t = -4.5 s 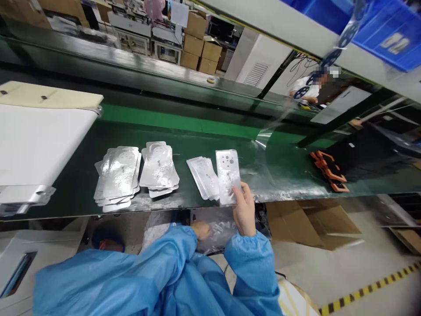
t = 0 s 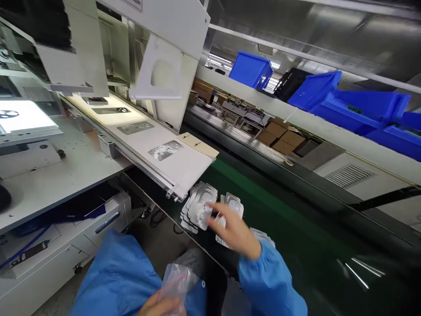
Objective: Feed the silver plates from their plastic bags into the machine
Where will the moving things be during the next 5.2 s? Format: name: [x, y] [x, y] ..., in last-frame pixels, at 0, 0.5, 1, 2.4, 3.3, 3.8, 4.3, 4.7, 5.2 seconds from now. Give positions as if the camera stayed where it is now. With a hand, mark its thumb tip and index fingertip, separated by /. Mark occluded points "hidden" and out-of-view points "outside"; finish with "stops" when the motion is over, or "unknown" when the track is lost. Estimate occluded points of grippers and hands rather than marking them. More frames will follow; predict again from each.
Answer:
clear plastic bags of plates: hidden [263, 264] [264, 262] outside [159, 303] [163, 294] [157, 289] outside outside
silver plate: hidden hidden hidden hidden [186, 161] [174, 157] [168, 156] stops
silver plate: hidden hidden hidden hidden [160, 303] [164, 294] [157, 288] outside [178, 315]
right hand: [205, 222]/[203, 207] outside [268, 257]/[274, 261] [208, 262]/[205, 265] [194, 144]/[195, 147] [171, 163]/[172, 160] [172, 160]/[174, 155] [174, 278]/[183, 289] [187, 251]/[190, 258]

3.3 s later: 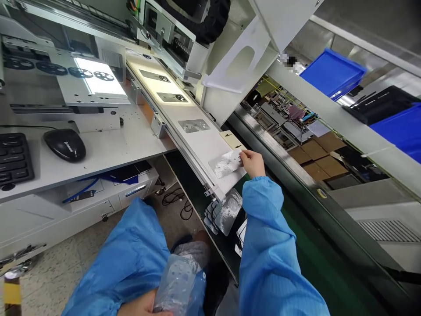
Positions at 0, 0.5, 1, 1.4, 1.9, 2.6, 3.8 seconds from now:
clear plastic bags of plates: [176, 285] [179, 278] [178, 274] outside [190, 315] outside hidden
silver plate: [227, 163] [220, 158] [217, 155] stops
silver plate: [176, 285] [179, 278] [178, 273] [192, 314] [194, 306] [228, 209] [225, 210]
left hand: outside/[185, 313] [179, 303]/[188, 296] [178, 294]/[190, 291] outside outside outside outside
right hand: [242, 150]/[240, 152] [215, 162]/[214, 158] [221, 162]/[222, 156] [205, 278]/[208, 291] [220, 258]/[219, 265] [244, 193]/[240, 193] [279, 290]/[283, 301]

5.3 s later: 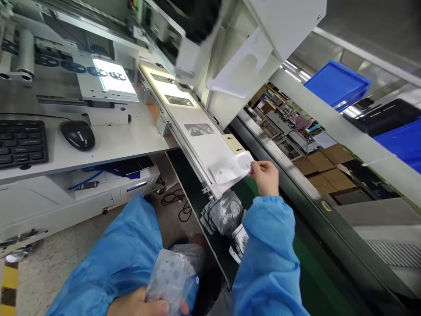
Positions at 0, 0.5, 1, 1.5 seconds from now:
clear plastic bags of plates: [168, 281] [168, 275] [168, 269] [179, 291]
silver plate: [232, 168] [223, 158] [218, 156] [219, 157]
silver plate: [168, 281] [168, 275] [167, 270] [186, 273]
right hand: [251, 162]/[255, 167] [217, 164]/[216, 160] [220, 161]/[221, 154] [209, 235]/[209, 244]

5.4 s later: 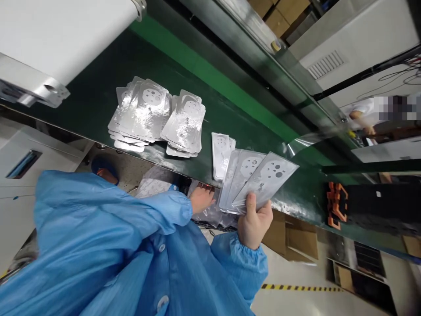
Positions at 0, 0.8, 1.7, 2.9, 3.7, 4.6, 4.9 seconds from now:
clear plastic bags of plates: [255, 182] [139, 183] [70, 269] [43, 247] [40, 245] [94, 249] [88, 244]
silver plate: hidden hidden [23, 281] outside hidden hidden hidden
silver plate: hidden hidden hidden [42, 243] [40, 237] [144, 106] [122, 111]
left hand: [218, 203]/[217, 205] [120, 178]/[136, 168] [68, 247]/[114, 246] [14, 264]/[88, 237] [18, 246]/[87, 226] [91, 255]/[130, 233] [93, 242]/[126, 227]
right hand: [252, 193]/[252, 188] [146, 194]/[147, 184] [91, 204]/[114, 196] outside outside [147, 71]/[151, 77] [117, 86]/[122, 88]

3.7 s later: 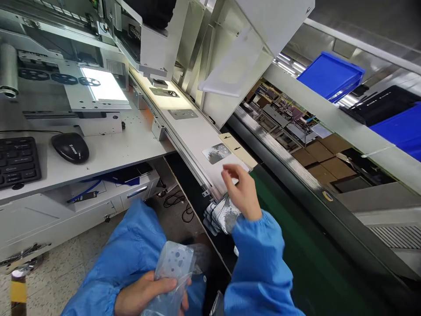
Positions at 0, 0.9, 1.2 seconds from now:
clear plastic bags of plates: [170, 279] [178, 312] [185, 303]
silver plate: [172, 273] [232, 210] [228, 213]
left hand: [176, 274]/[185, 283] outside [199, 306]/[205, 309]
right hand: [221, 171]/[220, 168] [245, 197]/[245, 200] [235, 204]/[233, 202]

